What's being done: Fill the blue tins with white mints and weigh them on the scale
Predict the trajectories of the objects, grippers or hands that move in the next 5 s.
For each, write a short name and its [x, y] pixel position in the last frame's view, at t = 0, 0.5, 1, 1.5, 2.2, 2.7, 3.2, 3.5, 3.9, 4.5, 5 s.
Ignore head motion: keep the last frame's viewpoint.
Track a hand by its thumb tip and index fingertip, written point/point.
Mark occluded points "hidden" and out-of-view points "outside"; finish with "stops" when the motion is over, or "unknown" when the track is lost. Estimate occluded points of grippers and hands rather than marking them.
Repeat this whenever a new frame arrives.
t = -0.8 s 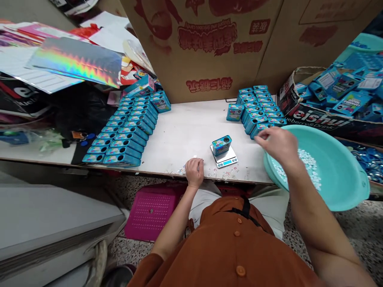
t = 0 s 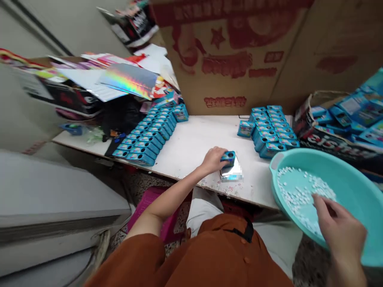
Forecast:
blue mint tin: [228, 159] [183, 122] [177, 113] [182, 117] stops
blue mint tin: [246, 129] [246, 129] [246, 129] [246, 128] [227, 158] [229, 157] [229, 157] [229, 157] [229, 157] [248, 161] [301, 177]
left hand: [226, 161]/[227, 152] [185, 122]/[182, 118] [195, 111]/[192, 109] [246, 130]/[246, 122] [230, 162]/[227, 154] [226, 165]/[219, 149] [203, 166]/[198, 160] [205, 167]/[200, 162] [205, 167]/[201, 162] [245, 165]/[246, 157] [289, 169]/[307, 174]

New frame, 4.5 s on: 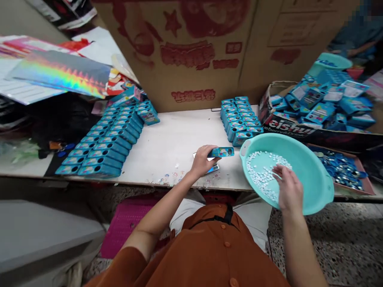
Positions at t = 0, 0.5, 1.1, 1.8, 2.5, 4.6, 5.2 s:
blue mint tin: [221, 152] [265, 160] [255, 149] [202, 151] [203, 153] [145, 118] [143, 122]
handful of white mints: hidden hidden [266, 167] [273, 171] [278, 173] hidden hidden
left hand: [219, 157]/[219, 149] [255, 154]/[269, 156] [254, 156]/[253, 146] [207, 156]/[200, 152] [189, 166]/[183, 160] [144, 121]/[146, 113] [168, 114]/[169, 107]
right hand: [283, 168]/[277, 167] [268, 162]/[270, 161] [269, 164]/[271, 160] [276, 168]/[276, 162] [280, 172]/[282, 166] unknown

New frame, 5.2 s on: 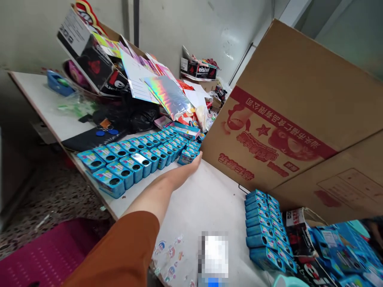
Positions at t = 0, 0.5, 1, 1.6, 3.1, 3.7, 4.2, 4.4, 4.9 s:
blue mint tin: [266, 260] [266, 260] [266, 246] [266, 256] [229, 255] [229, 255] [226, 253] [246, 268] outside
left hand: [208, 166]/[212, 161] [224, 186]/[225, 183] [277, 269]/[280, 262] [265, 264]/[271, 255] [204, 241]/[203, 227] [189, 246]/[190, 237] [221, 266]/[217, 240] [240, 272]/[239, 256] outside

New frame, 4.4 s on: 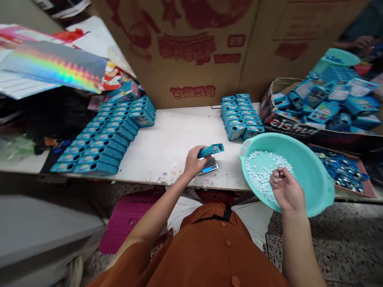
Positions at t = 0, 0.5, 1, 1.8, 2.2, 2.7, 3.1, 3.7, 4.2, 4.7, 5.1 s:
blue mint tin: [211, 151] [277, 165] [255, 154] [201, 152] [202, 153] [202, 153] [202, 153] [202, 153] [218, 150] [266, 155] [273, 158]
handful of white mints: hidden [271, 174] hidden hidden hidden hidden hidden hidden [284, 180] [269, 171] [268, 170]
left hand: [211, 155]/[208, 148] [263, 163]/[276, 160] [251, 160]/[246, 148] [204, 157]/[195, 149] [205, 159]/[197, 149] [190, 168]/[179, 160] [192, 169]/[183, 162] [193, 167]/[184, 161] [216, 155]/[216, 146] [253, 155]/[268, 149] [259, 155]/[276, 153]
right hand: [281, 168]/[278, 170] [269, 165]/[273, 161] unknown

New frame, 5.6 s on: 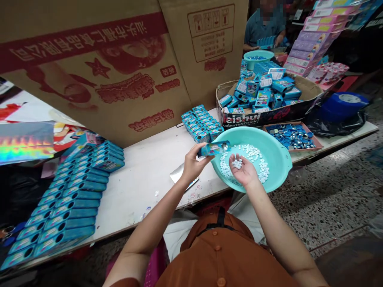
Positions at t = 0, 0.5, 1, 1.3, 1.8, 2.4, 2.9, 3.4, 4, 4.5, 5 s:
blue mint tin: [215, 149] [170, 170] [177, 172] stops
handful of white mints: [238, 163] [249, 166] [260, 168] [259, 167] [258, 167] [252, 161] hidden hidden [210, 145] [199, 151] hidden
left hand: [214, 156]/[210, 146] [174, 173]/[167, 172] [182, 177]/[171, 169] [176, 183]/[163, 175] [174, 185]/[163, 178] [174, 185]/[163, 178] [173, 189]/[163, 184] [173, 189]/[164, 185] stops
right hand: [238, 157]/[240, 155] [255, 153]/[260, 161] [255, 161]/[263, 163] [255, 162]/[262, 162] [253, 162]/[260, 161] [247, 157]/[249, 153] [181, 159]/[184, 161] [172, 164]/[174, 162] [200, 138]/[204, 142] [192, 149]/[190, 148] [173, 158]/[176, 157]

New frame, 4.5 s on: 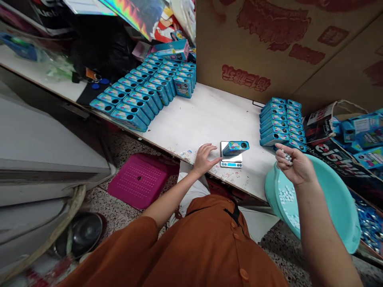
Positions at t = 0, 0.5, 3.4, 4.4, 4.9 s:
blue mint tin: [235, 148] [235, 148] [181, 86] [189, 93] [189, 93]
blue mint tin: [275, 139] [275, 139] [275, 139] [263, 149] [260, 141]
left hand: [222, 159]/[217, 149] [222, 159]/[217, 150] [193, 89]/[190, 80] [269, 156]/[269, 148] [260, 145]/[262, 139]
right hand: [283, 149]/[278, 146] [259, 140]/[255, 140] unknown

